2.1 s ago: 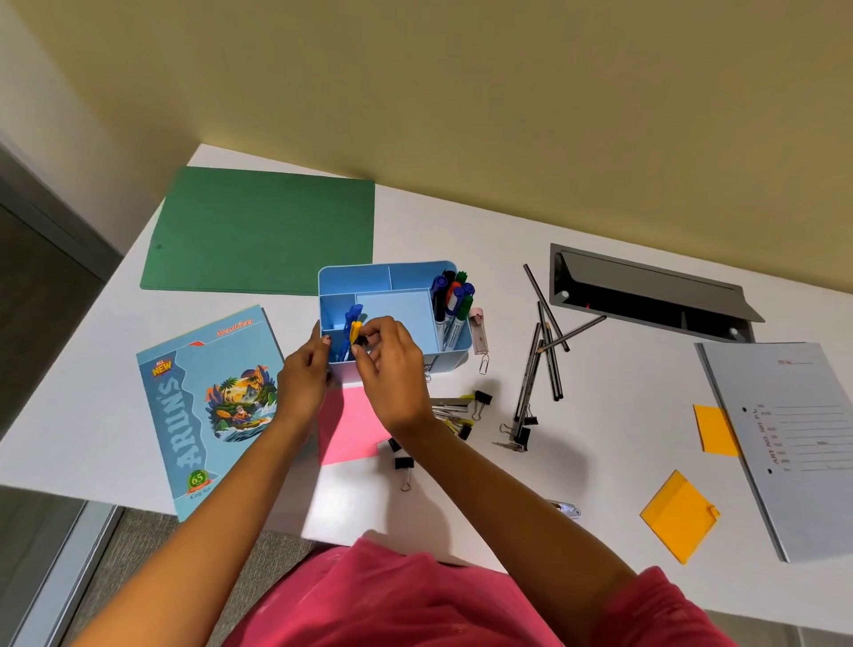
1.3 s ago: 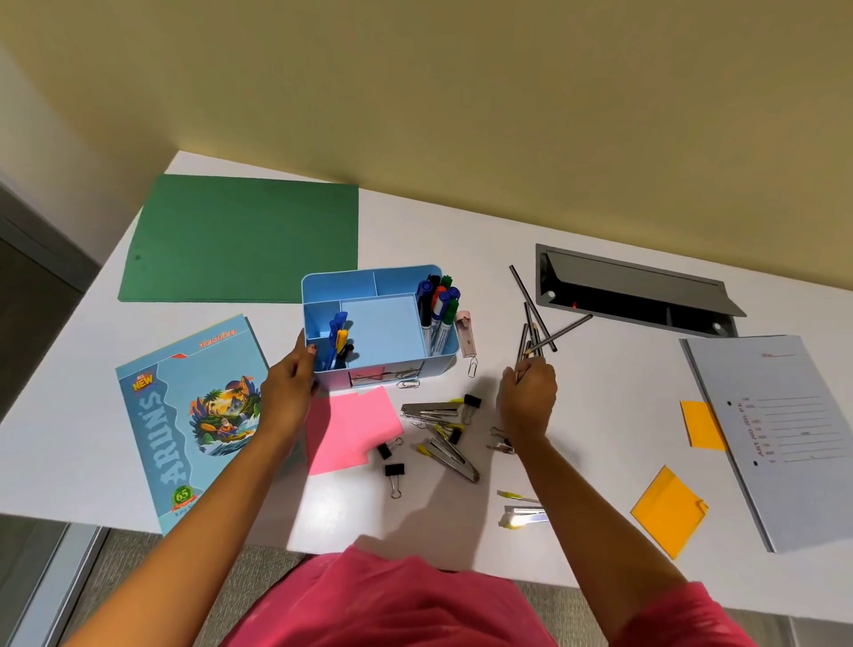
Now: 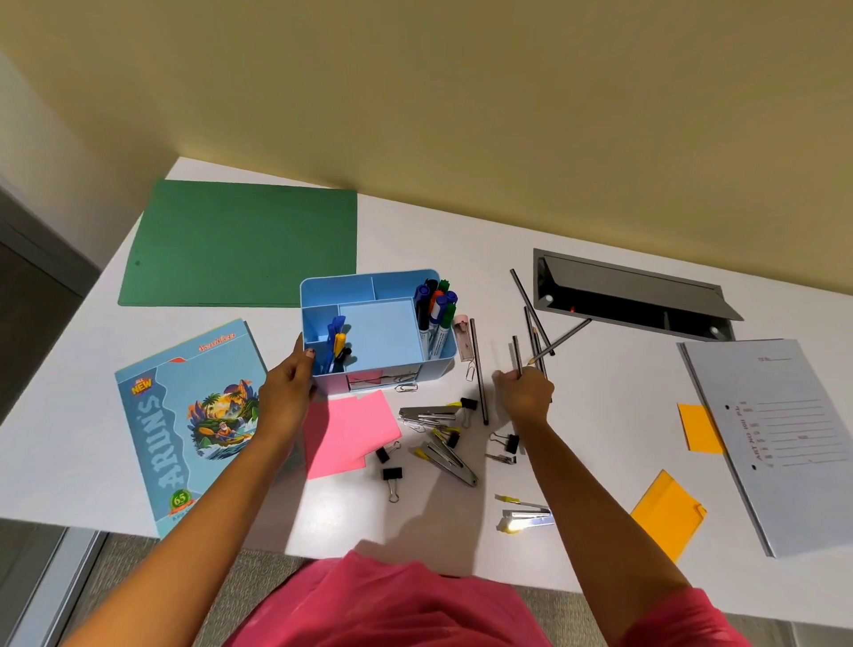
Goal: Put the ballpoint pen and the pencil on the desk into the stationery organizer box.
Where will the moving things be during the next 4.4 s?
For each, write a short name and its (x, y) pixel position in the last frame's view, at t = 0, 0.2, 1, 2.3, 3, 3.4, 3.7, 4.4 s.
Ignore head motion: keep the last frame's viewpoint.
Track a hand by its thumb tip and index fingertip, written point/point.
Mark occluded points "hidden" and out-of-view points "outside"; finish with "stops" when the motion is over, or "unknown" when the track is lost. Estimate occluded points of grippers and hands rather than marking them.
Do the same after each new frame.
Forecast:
long dark pencil: (478, 371) (475, 354) (395, 264) (331, 273) (333, 295) stops
dark pencil: (517, 359) (490, 357) (393, 255) (331, 280) (333, 305) stops
dark pencil: (560, 341) (560, 341) (560, 341) (560, 341) (560, 341) (558, 340) (560, 346) (368, 251)
right hand: (501, 373)/(502, 385) (478, 375)/(485, 384) (372, 264)/(380, 265) (313, 252)/(332, 277) (488, 260)/(483, 259) (556, 357)/(547, 344) (547, 351)/(542, 346) (397, 237)/(384, 241)

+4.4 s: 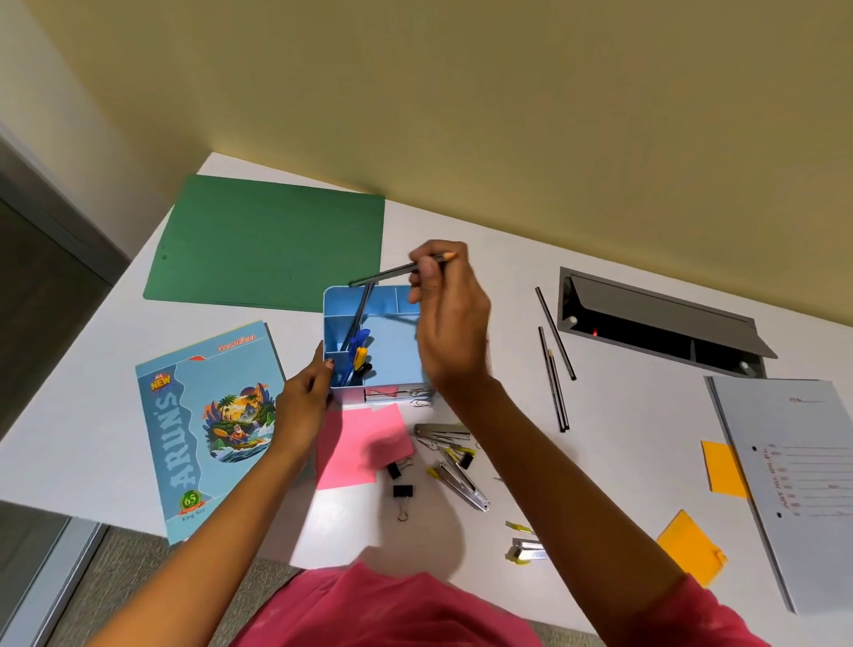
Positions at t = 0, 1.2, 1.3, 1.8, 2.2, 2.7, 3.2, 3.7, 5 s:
dark pencil: (400, 271) (355, 322) stops
short dark pencil: (558, 392) hidden hidden (547, 378) (554, 378) (451, 290) (365, 317) (349, 329) (349, 329)
long dark pencil: (552, 380) (552, 380) (552, 380) (552, 380) (552, 380) (552, 380) (552, 380) (544, 354) (361, 291)
right hand: (431, 260)/(417, 262) (562, 319)/(558, 316) (564, 351)/(567, 349) (544, 399)/(554, 402) (549, 392)/(563, 393) (449, 286)/(441, 291) (374, 298)/(376, 300) (545, 356)/(554, 352) (349, 289)/(362, 292)

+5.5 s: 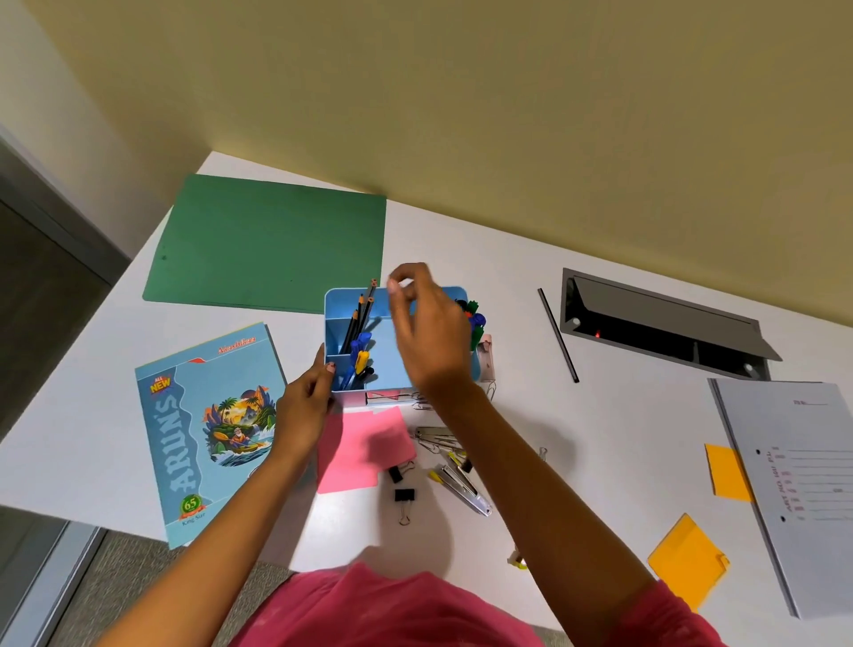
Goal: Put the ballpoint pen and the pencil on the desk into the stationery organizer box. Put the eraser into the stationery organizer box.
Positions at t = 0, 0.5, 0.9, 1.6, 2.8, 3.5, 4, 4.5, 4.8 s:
long dark pencil: (558, 335) (552, 317) (551, 332) (482, 234) (370, 321) (370, 321) (370, 321) hidden hidden
pale pink eraser stick: (486, 358) (486, 358) (486, 358) hidden hidden (485, 347) (450, 275) (327, 318) (333, 315)
right hand: (394, 280)/(397, 281) (550, 335)/(554, 317) (555, 376)/(556, 361) (485, 290)/(478, 292) (439, 335)/(433, 327) (477, 345)/(484, 329) (444, 284)/(464, 266) (320, 329)/(342, 317) (328, 319)/(345, 309)

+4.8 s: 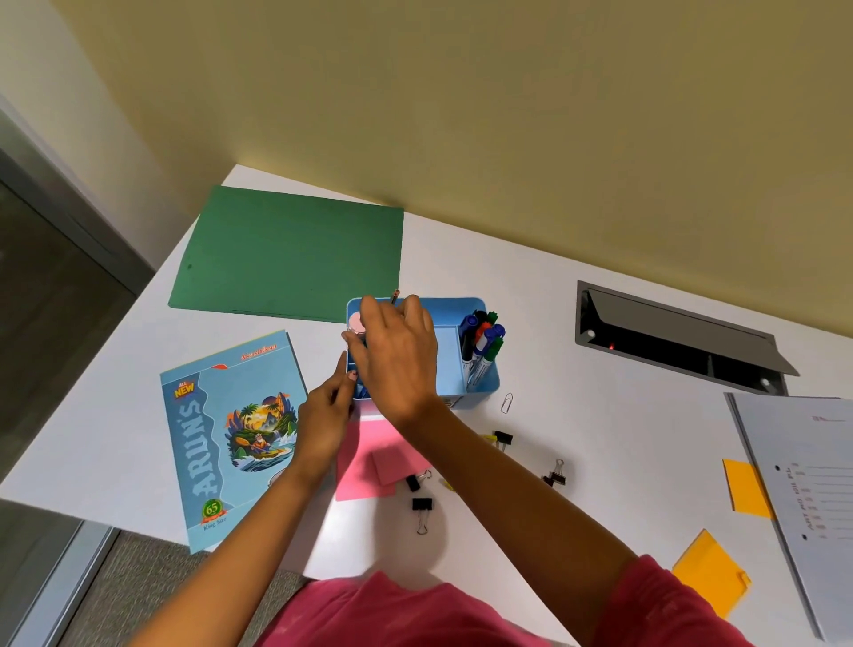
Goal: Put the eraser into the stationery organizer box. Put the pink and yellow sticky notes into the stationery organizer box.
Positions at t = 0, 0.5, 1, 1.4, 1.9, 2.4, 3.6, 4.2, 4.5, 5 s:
pale pink eraser stick: (357, 324) (366, 344) (360, 349) stops
pink sticky notes: (397, 456) (397, 456) (397, 456) (397, 456) (395, 449) (397, 449) (462, 275) (440, 310) (440, 313) (449, 317)
left hand: (350, 371)/(364, 394) (350, 372)/(365, 391) (350, 372)/(365, 392) (351, 373)/(360, 402) (338, 392)/(362, 412) (373, 451)/(365, 432) (348, 358)/(360, 345) (345, 441)/(344, 428) (362, 463)/(343, 429) (365, 502)/(341, 430)
right hand: (352, 328)/(369, 318) (377, 347)/(380, 347) (371, 362)/(376, 357) (444, 397)/(430, 383) (398, 473)/(428, 449) (422, 442)/(425, 439) (494, 279)/(486, 265) (472, 299)/(459, 299) (468, 293)/(462, 295) (461, 285)/(475, 283)

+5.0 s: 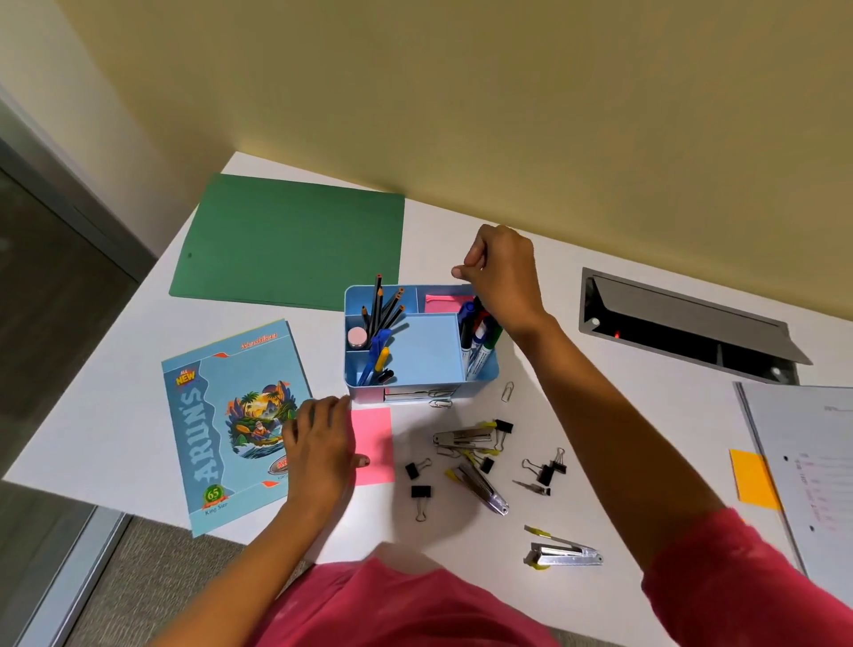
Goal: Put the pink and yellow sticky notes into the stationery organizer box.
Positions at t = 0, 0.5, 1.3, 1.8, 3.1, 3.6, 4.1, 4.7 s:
pink sticky notes: (367, 447) (369, 473) (375, 476) (458, 271) (450, 296) stops
yellow sticky notes: (713, 578) (713, 578) (713, 578) (713, 578) (713, 578) (713, 578) (722, 578) (695, 525)
left hand: (365, 488)/(341, 418) (335, 460)/(336, 444) (341, 462)/(355, 449) (357, 366)/(351, 349) (334, 396)/(339, 394) (461, 454)/(474, 452) (522, 485)/(536, 487) (582, 508)/(588, 489)
right hand: (460, 271)/(473, 269) (442, 388)/(456, 394) (382, 489)/(381, 449) (506, 266)/(485, 252) (526, 296)/(520, 291) (656, 524)/(689, 496) (682, 570)/(730, 544) (680, 491)/(687, 490)

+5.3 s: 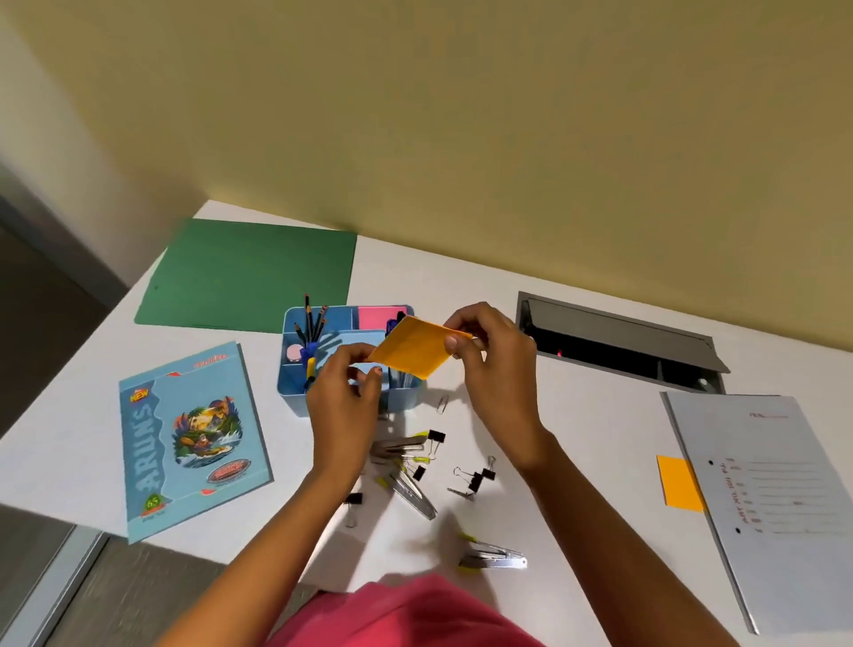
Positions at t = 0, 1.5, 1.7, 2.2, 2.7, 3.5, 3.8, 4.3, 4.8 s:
yellow sticky notes: (420, 347) (389, 315) (389, 315) (389, 315) (389, 315) (389, 315) (389, 315) hidden hidden
yellow sticky notes: (681, 483) (681, 483) (681, 483) (636, 463) (550, 455) (492, 419) (425, 324) (389, 306) (381, 320)
left hand: (372, 367)/(375, 351) (364, 310)/(368, 307) (405, 345)/(410, 335) (478, 410)/(489, 405) (495, 460)/(512, 464) (472, 411)/(478, 411) (378, 324)/(392, 301) (343, 286)/(357, 301) (345, 278)/(361, 301)
right hand: (454, 338)/(450, 330) (527, 350)/(529, 349) (626, 425)/(631, 411) (605, 511)/(619, 481) (532, 489)/(568, 461) (509, 412)/(499, 410) (460, 312)/(451, 308) (402, 286)/(395, 284) (404, 314)/(397, 312)

